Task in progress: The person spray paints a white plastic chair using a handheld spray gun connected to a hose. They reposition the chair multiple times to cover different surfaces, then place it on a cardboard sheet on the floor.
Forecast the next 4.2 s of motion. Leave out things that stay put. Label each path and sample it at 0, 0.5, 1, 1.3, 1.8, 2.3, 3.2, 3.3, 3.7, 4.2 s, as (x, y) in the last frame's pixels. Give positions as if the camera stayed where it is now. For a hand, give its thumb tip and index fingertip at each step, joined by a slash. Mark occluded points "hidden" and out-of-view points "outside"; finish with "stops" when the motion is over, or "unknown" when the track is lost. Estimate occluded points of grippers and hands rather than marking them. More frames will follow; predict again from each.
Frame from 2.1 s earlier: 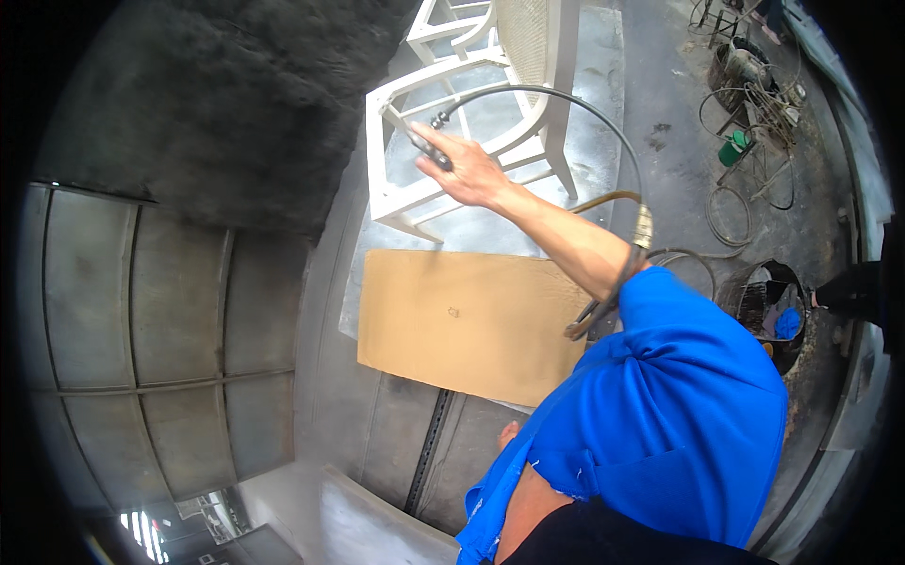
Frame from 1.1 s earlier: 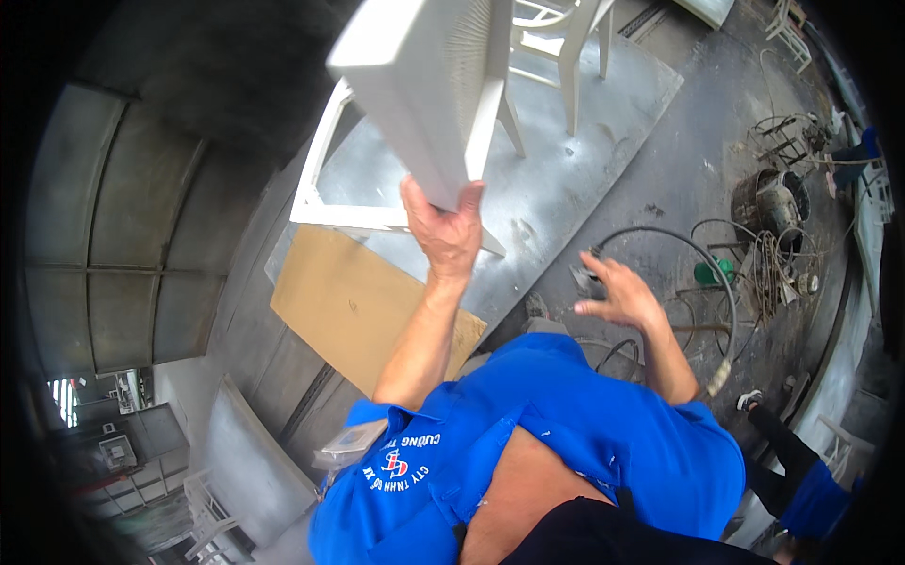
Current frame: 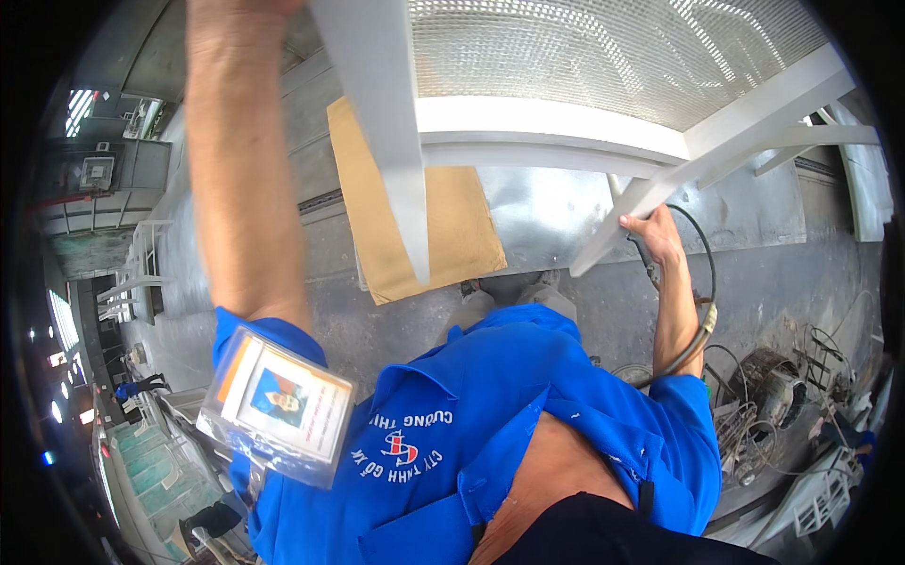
white chair with woven backrest: (566, 127) (392, 210) (409, 264) (421, 270) (416, 249) (408, 185) (416, 184) stops
metal spray gun: hidden (522, 313) (503, 310) (491, 308) (524, 276) (554, 248) (386, 166) (398, 197) (562, 325) (666, 371)
black and amber spray hoses: (707, 318) (644, 396) (651, 462) (652, 453) (665, 367) (629, 182) (721, 127) (767, 222) (750, 483) (784, 482)
right hand: (619, 219)/(627, 196) (548, 290)/(579, 237) (520, 332)/(540, 294) (506, 327)/(536, 259) (506, 271)/(524, 208) (472, 140)/(508, 125) outside unknown

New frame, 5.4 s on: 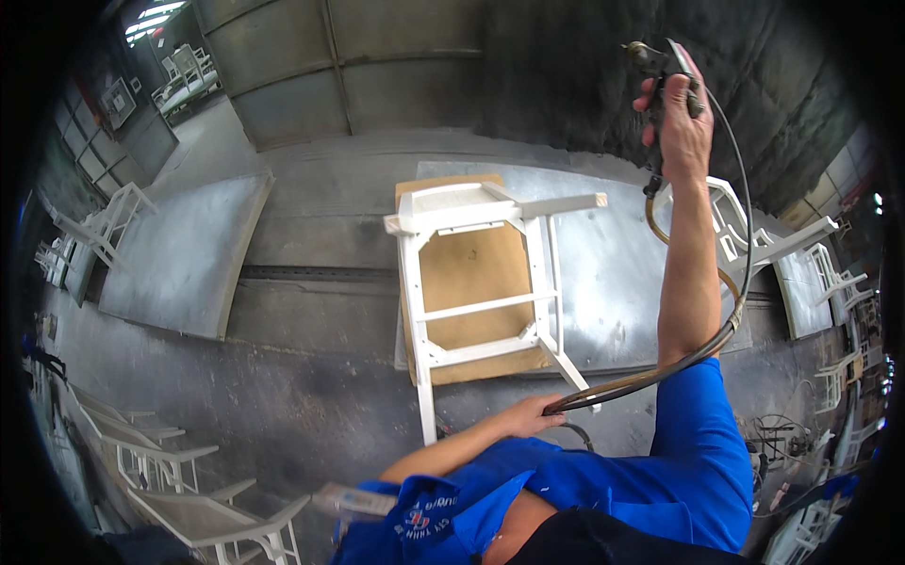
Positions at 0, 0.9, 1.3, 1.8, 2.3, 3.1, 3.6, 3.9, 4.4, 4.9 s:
metal spray gun: (665, 78) (483, 151) (465, 179) (518, 166) (432, 162) (466, 169) (466, 165) (452, 162) (499, 218) (487, 261)
black and amber spray hoses: (735, 318) (613, 222) (569, 219) (621, 230) (539, 175) (550, 178) (549, 178) (537, 183) (678, 322) (649, 385)
left hand: (565, 425)/(563, 416) (501, 389)/(494, 368) (485, 355)/(483, 324) (484, 358)/(498, 329) (460, 345)/(454, 308) (468, 336)/(465, 308) (458, 338)/(452, 304) (466, 356)/(465, 325) (476, 432)/(493, 408) (459, 451)/(475, 436)
right hand: (676, 74)/(669, 52) (470, 148)/(479, 135) (452, 179)/(462, 170) (501, 165)/(513, 154) (420, 165)/(425, 152) (454, 171)/(461, 161) (454, 167)/(464, 158) (440, 165)/(451, 156) (488, 229)/(490, 195) (477, 269)/(486, 240)

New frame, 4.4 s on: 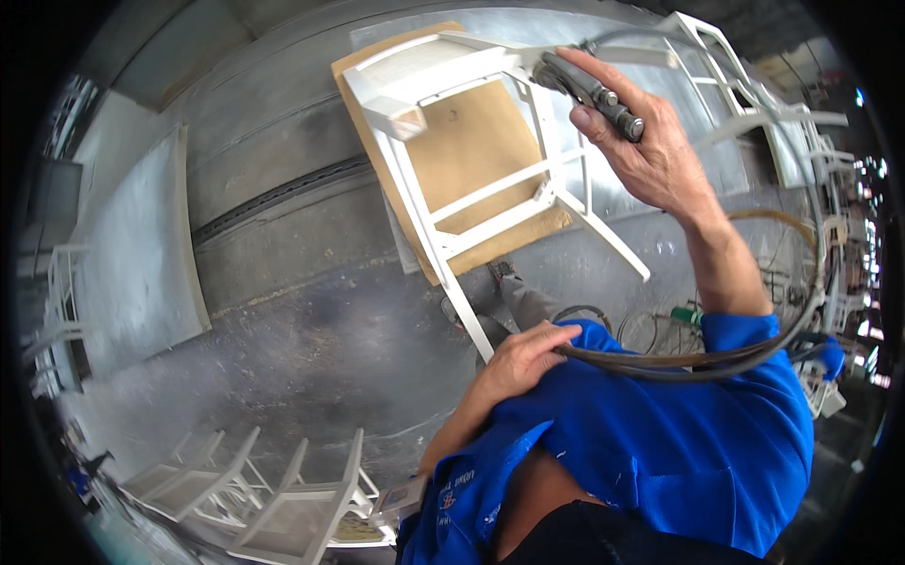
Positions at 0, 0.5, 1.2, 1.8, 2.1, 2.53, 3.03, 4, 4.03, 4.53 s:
metal spray gun: (583, 92) (555, 151) (614, 148) (724, 185) (693, 129) (668, 141) (670, 161) (712, 203) (716, 203) (741, 201)
black and amber spray hoses: (817, 282) (743, 296) (764, 304) (792, 296) (778, 206) (764, 183) (764, 177) (789, 238) (790, 241) (806, 273)
left hand: (562, 358)/(577, 328) (541, 376)/(554, 355) (562, 371)/(577, 351) (643, 346)/(653, 330) (706, 320)/(707, 305) (727, 306)/(722, 292) (731, 302)/(726, 288) (726, 329)/(725, 315) (724, 332)/(724, 318) (701, 367)/(701, 352)
right hand: (568, 110)/(557, 55) (548, 166)/(544, 118) (602, 157)/(601, 118) (720, 185)/(712, 154) (696, 135)/(682, 113) (672, 147)/(657, 128) (672, 170)/(658, 148) (714, 210)/(700, 189) (717, 212)/(704, 189) (739, 215)/(734, 181)

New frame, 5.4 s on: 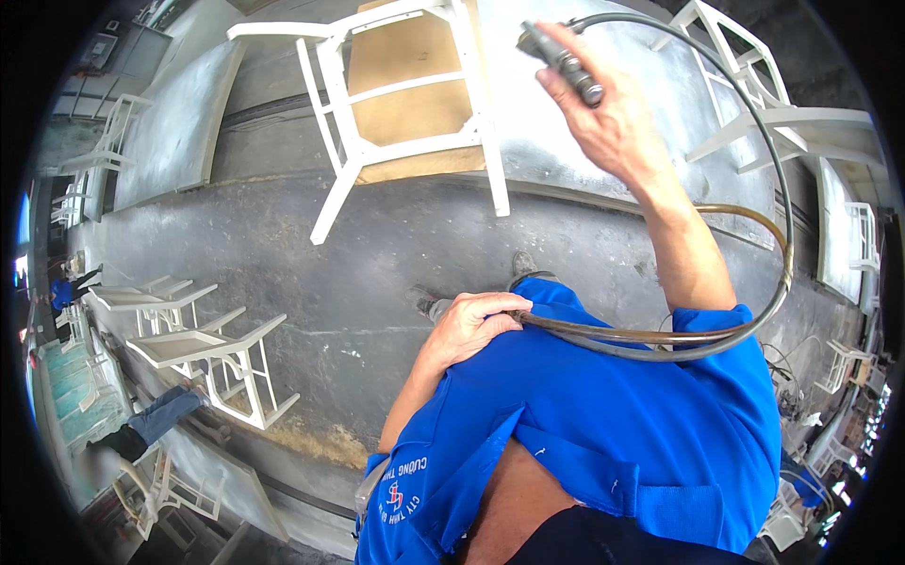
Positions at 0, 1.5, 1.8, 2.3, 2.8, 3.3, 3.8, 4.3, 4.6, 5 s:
metal spray gun: (560, 62) (290, 152) (328, 207) (366, 204) (438, 206) (372, 236) (290, 221) (274, 180) (253, 148) (233, 120)
black and amber spray hoses: (788, 261) (471, 172) (457, 293) (399, 366) (442, 412) (407, 410) (225, 370) (210, 328) (195, 298) (177, 276)
left hand: (517, 322)/(526, 302) (344, 312)/(350, 295) (316, 314)/(323, 301) (271, 343)/(278, 332) (281, 345)/(289, 332) (268, 328)/(278, 318) (209, 267)/(214, 262) (191, 244)/(195, 239) stops
right hand: (540, 81)/(539, 31) (282, 168)/(280, 131) (319, 217)/(327, 183) (352, 207)/(373, 188) (417, 206)/(446, 191) (358, 235)/(381, 215) (278, 220)/(303, 206) (267, 178)/(283, 167) (249, 149)/(259, 131) (230, 123)/(237, 103)

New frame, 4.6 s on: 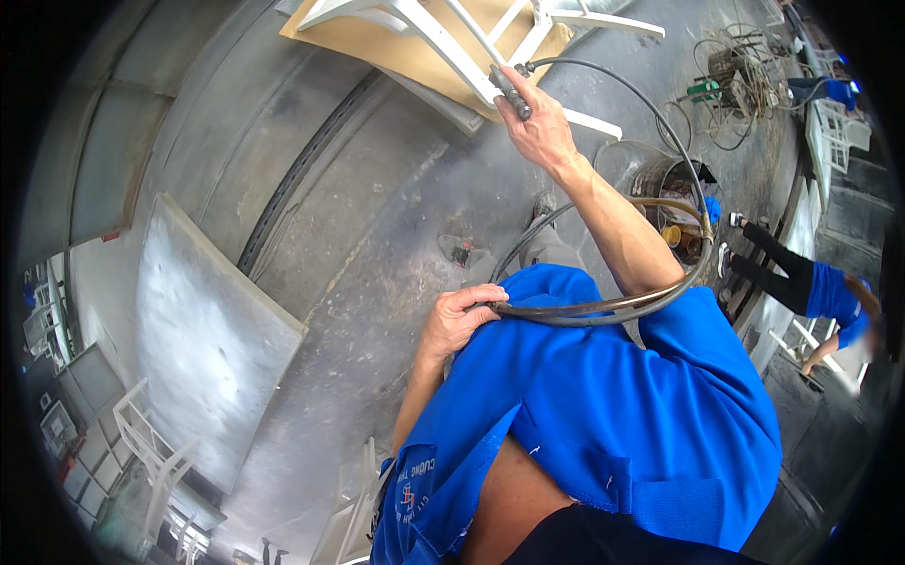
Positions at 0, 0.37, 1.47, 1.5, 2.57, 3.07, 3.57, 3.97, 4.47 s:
metal spray gun: (509, 92) (491, 53) (500, 70) (500, 72) (507, 68) (497, 66) (619, 165) (736, 176) (773, 132)
black and amber spray hoses: (706, 233) (713, 214) (712, 232) (712, 233) (707, 226) (713, 216) (740, 312) (783, 314) (807, 263)
left hand: (497, 312)/(502, 295) (500, 315)/(505, 300) (502, 318)/(507, 302) (503, 318)/(507, 302) (501, 314)/(505, 297) (503, 313)/(506, 296) (547, 284)/(557, 270) (650, 242)/(660, 231) (698, 195)/(705, 187)
right hand: (499, 100)/(503, 67) (478, 66)/(483, 26) (487, 82)/(493, 43) (488, 83)/(494, 45) (493, 78)/(501, 41) (484, 78)/(487, 40) (612, 172)/(618, 141) (729, 175)/(736, 154) (766, 137)/(772, 114)

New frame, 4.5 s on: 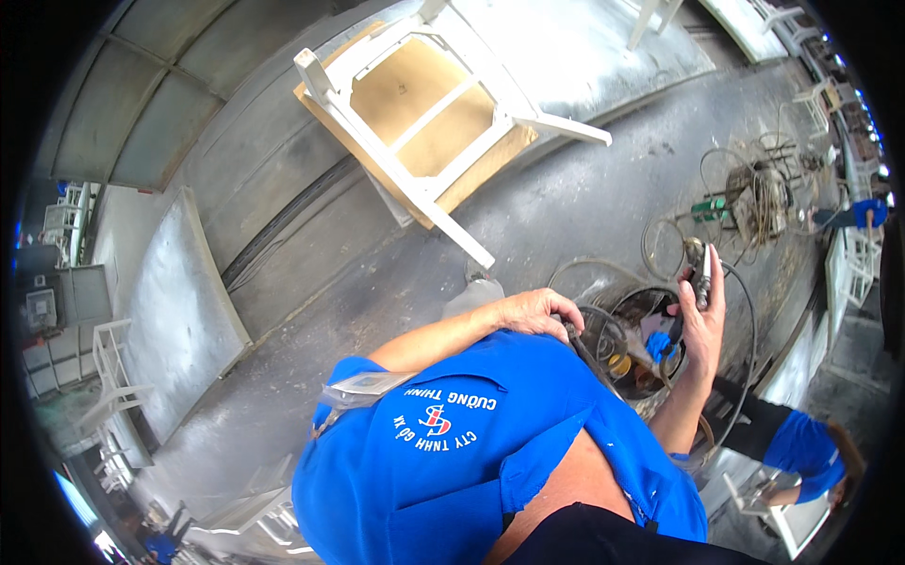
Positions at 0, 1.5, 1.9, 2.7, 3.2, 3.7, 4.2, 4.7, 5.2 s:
white chair with woven backrest: (410, 102) (410, 102) (410, 102) (413, 108) (409, 94) (409, 97) (412, 99) (399, 114) (389, 73)
metal spray gun: (700, 273) (716, 130) (686, 79) (563, 12) (576, 31) (614, 44) (654, 62) (652, 31) hidden
black and amber spray hoses: (693, 455) (739, 90) (722, 61) outside (672, 16) (721, 54) (727, 62) (736, 65) (753, 105)
left hand: (564, 341)/(580, 333) (657, 94)/(651, 83) (237, 65)/(258, 84) (310, 71)/(304, 82) (323, 81)/(310, 86) (407, 162)/(359, 142) (398, 171)/(342, 150) (283, 82)/(293, 99) (281, 35)/(283, 50)
right hand: (683, 280)/(711, 246) outside outside outside outside (585, 19)/(570, 20) (592, 38)/(565, 33) (607, 54)/(571, 39) (621, 53)/(593, 40)

